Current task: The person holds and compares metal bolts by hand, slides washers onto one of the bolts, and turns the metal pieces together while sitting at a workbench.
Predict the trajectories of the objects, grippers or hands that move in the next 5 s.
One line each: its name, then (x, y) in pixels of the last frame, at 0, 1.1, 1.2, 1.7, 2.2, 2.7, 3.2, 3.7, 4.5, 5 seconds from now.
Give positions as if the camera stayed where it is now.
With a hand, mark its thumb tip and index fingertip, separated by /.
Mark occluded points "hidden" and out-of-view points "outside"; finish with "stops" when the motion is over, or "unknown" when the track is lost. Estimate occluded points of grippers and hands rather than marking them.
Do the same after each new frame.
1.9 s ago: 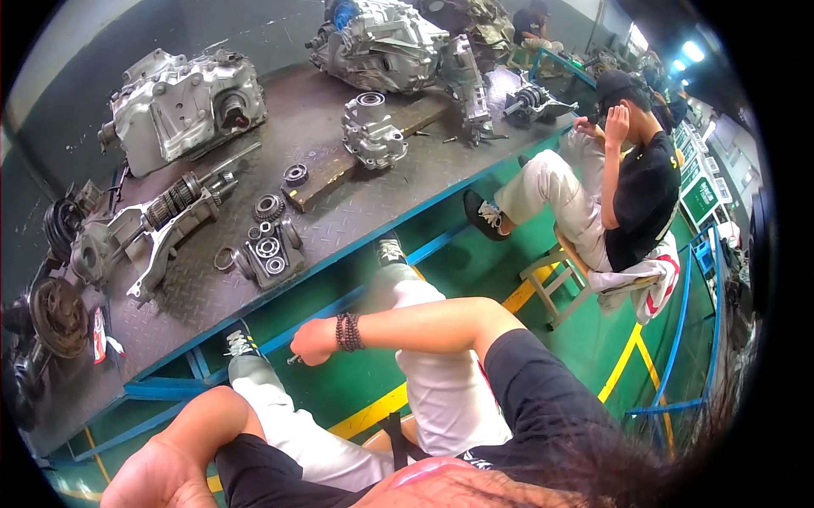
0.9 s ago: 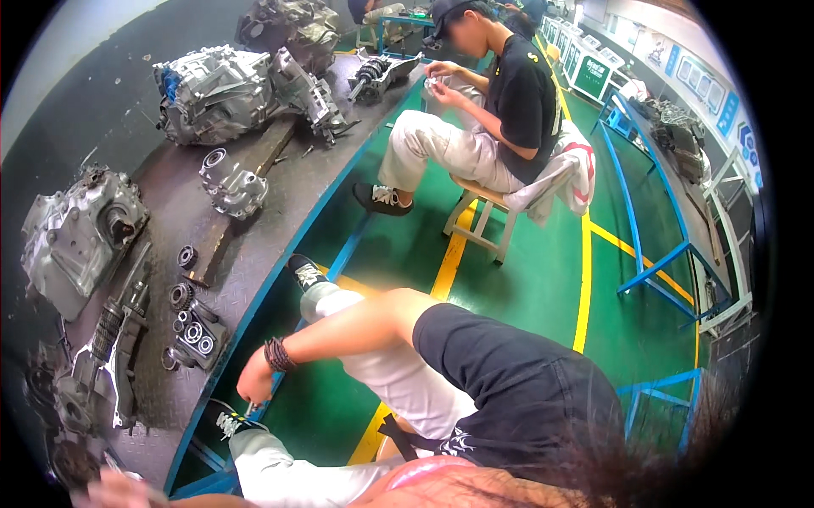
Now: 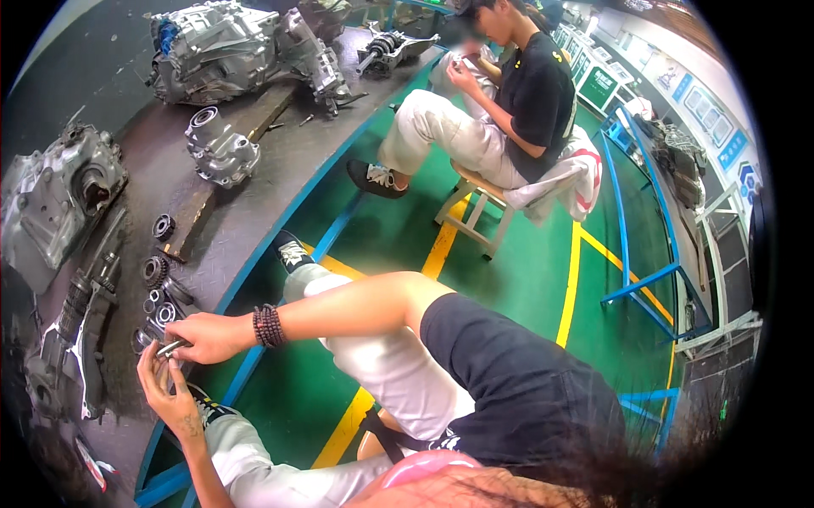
long silver flange bolt: (167, 348) (186, 353) (201, 364) (198, 356) (180, 360) (185, 362) (198, 337) (196, 358) (194, 348) (190, 348)
long silver hex bolt with washer: (174, 348) hidden hidden hidden (205, 351) (202, 365) (213, 342) (222, 312) (217, 322) (208, 312)
left hand: (168, 360)/(153, 341) (182, 364)/(175, 335) (201, 367)/(195, 343) (206, 350)/(197, 337) (156, 355)/(152, 344) (159, 346)/(154, 336) (207, 341)/(216, 337) (206, 370)/(208, 369) (201, 358)/(208, 358) (190, 357)/(199, 354)
right hand: (176, 356)/(175, 343) (184, 366)/(199, 368) (203, 369)/(214, 371) (205, 346)/(207, 347) (204, 350)/(207, 360) (202, 376)/(216, 372) (211, 349)/(223, 354) (230, 325)/(212, 307) (223, 330)/(215, 312) (214, 315)/(207, 313)

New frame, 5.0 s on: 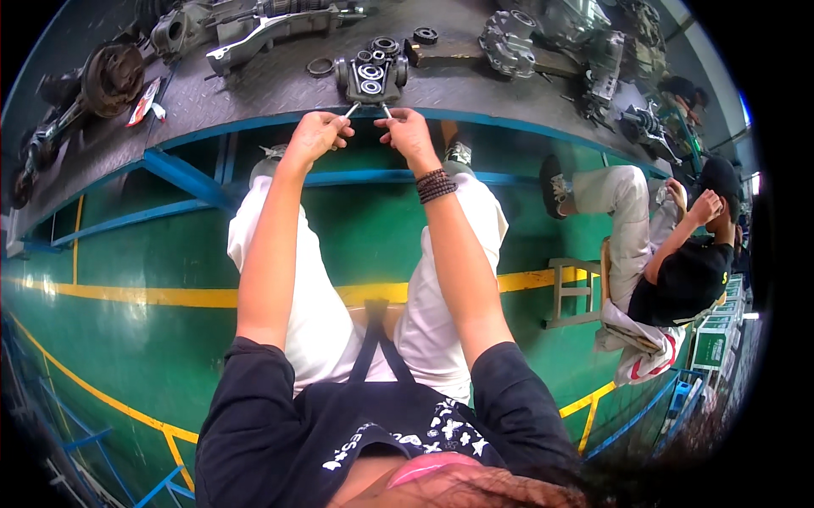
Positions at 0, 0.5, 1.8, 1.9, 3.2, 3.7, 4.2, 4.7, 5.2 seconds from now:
long silver flange bolt: (351, 112) (355, 113) (340, 89) (339, 90) (347, 98) (358, 115) (361, 118) (363, 113) hidden
long silver hex bolt with washer: (387, 112) (369, 114) (359, 173) (358, 179) (378, 86) (381, 107) (379, 101) (381, 102) (364, 103)
left hand: (346, 115)/(349, 124) (351, 116)/(354, 121) (332, 96)/(340, 95) (331, 96)/(339, 96) (327, 98)/(340, 93) (347, 103)/(357, 103) (351, 101)/(361, 107) (350, 101)/(361, 103) (340, 96)/(354, 98)
right hand: (389, 117)/(383, 112) (373, 125)/(371, 111) (372, 168)/(372, 169) (372, 176)/(372, 176) (397, 95)/(381, 115) (393, 103)/(384, 119) (395, 105)/(386, 123) (392, 99)/(381, 114) (384, 105)/(372, 122)

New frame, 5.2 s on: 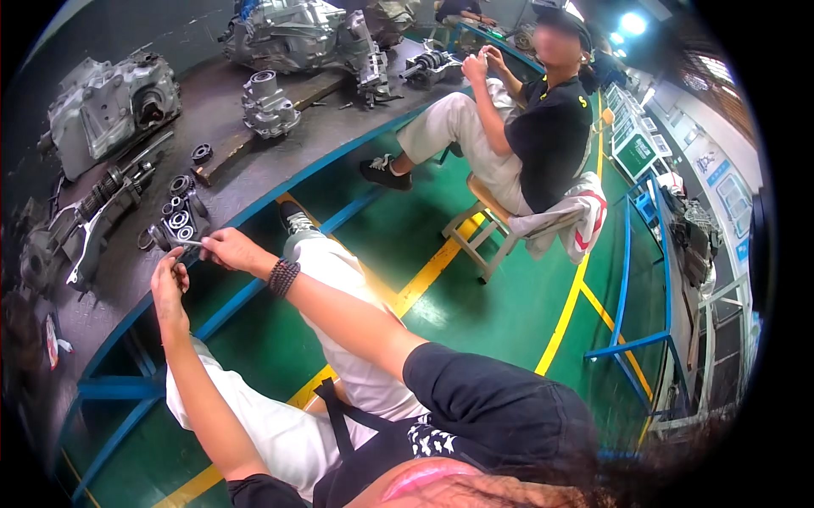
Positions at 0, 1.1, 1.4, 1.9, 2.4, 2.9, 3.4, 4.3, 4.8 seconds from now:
long silver flange bolt: hidden hidden hidden hidden (187, 252) (200, 234) (200, 236) (204, 253) (191, 249)
long silver hex bolt with washer: (192, 243) (195, 251) (197, 246) (199, 245) (209, 248) (209, 229) (204, 220) (197, 234) (209, 200)
left hand: (172, 251)/(183, 244) (173, 251)/(183, 244) (178, 250)/(187, 241) (177, 250)/(186, 240) (175, 248)/(185, 239) (192, 249)/(197, 238) (198, 254)/(201, 246) (212, 253)/(208, 256) (189, 241)/(200, 232)
right hand: (207, 234)/(208, 253) (202, 253)/(206, 266) (204, 254)/(208, 267) (210, 257)/(214, 264) (221, 237)/(225, 249) (218, 219)/(213, 237) (213, 221)/(208, 237) (204, 231)/(205, 249) (213, 222)/(206, 214)

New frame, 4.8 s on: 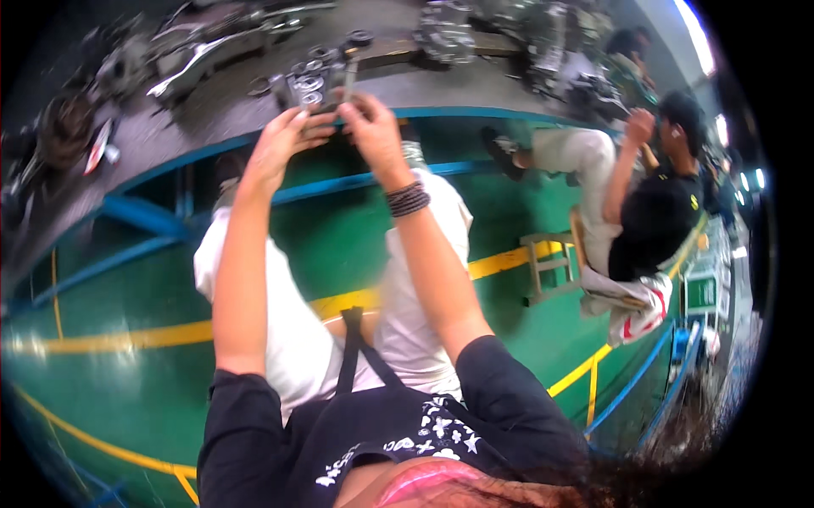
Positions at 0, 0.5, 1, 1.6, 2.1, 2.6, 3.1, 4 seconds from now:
long silver flange bolt: (301, 118) (290, 105) (286, 114) (297, 125) (270, 118) (276, 119) (283, 114) (299, 117)
long silver hex bolt with washer: (348, 81) (359, 94) (345, 102) (352, 104) (327, 102) (332, 112) (338, 105) (353, 93)
left hand: (308, 109)/(321, 107) (311, 111)/(310, 99) (294, 110)/(308, 113) (325, 113)/(321, 118) (288, 105)/(284, 107) (296, 110)/(294, 119) (300, 111)/(299, 117) (317, 107)/(323, 121)
right hand: (342, 103)/(337, 93) (342, 111)/(350, 86) (340, 108)/(332, 98) (343, 109)/(339, 96) (334, 99)/(328, 100) (313, 116)/(314, 114) (315, 113)/(312, 112) (335, 109)/(333, 87)

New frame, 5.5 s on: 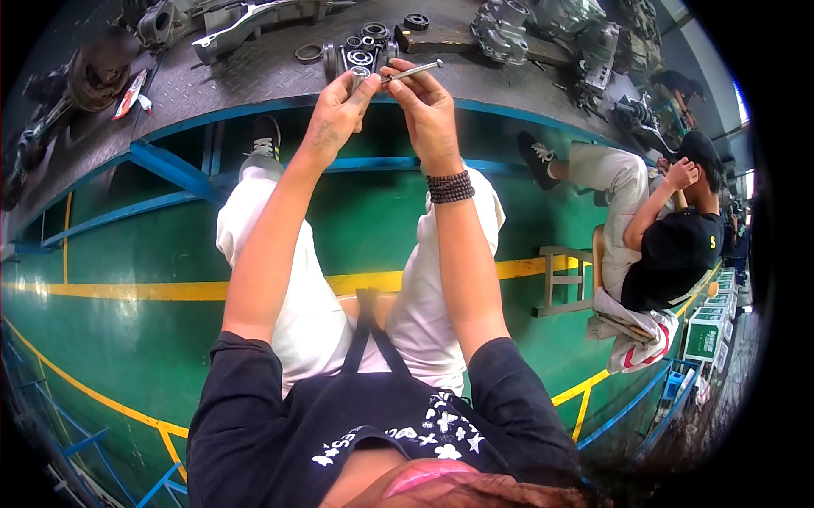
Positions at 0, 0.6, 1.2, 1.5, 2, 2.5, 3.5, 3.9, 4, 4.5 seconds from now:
long silver flange bolt: (356, 80) (349, 78) (343, 76) (340, 75) (337, 90) (353, 97) (351, 85) (351, 80) (355, 80) (341, 95)
long silver hex bolt with washer: (415, 71) (391, 77) (401, 71) (403, 78) (403, 76) (398, 80) (396, 79) (411, 78) (413, 79) (386, 83)
left hand: (375, 73)/(380, 85) (356, 68)/(364, 88) (354, 68)/(354, 96) (362, 72)/(360, 83) (366, 79)/(361, 91) (356, 70)/(359, 94) (358, 73)/(364, 96) (370, 70)/(373, 88) (372, 72)/(373, 88) (364, 84)/(372, 106)
right hand: (395, 82)/(395, 59) (383, 84)/(383, 64) (380, 85)/(381, 62) (385, 84)/(386, 65) (388, 84)/(387, 63) (380, 87)/(384, 65) (383, 88)/(383, 74) (393, 83)/(396, 62) (394, 83)/(398, 62) (387, 94)/(392, 72)

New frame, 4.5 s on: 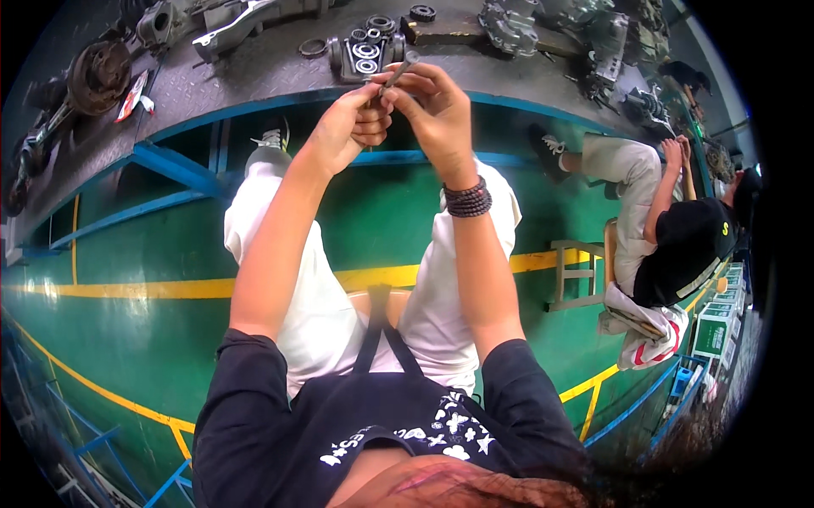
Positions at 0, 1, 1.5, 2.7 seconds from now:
long silver flange bolt: (349, 89) (315, 128) (308, 132) (304, 134)
long silver hex bolt with washer: (396, 76) (364, 151) (359, 156) (362, 148)
left hand: (373, 77)/(382, 100) (343, 117)/(369, 119) (338, 124)/(364, 122) (346, 139)/(351, 122)
right hand: (397, 88)/(401, 65) (385, 156)/(340, 181) (381, 164)/(345, 192) (363, 180)/(367, 166)

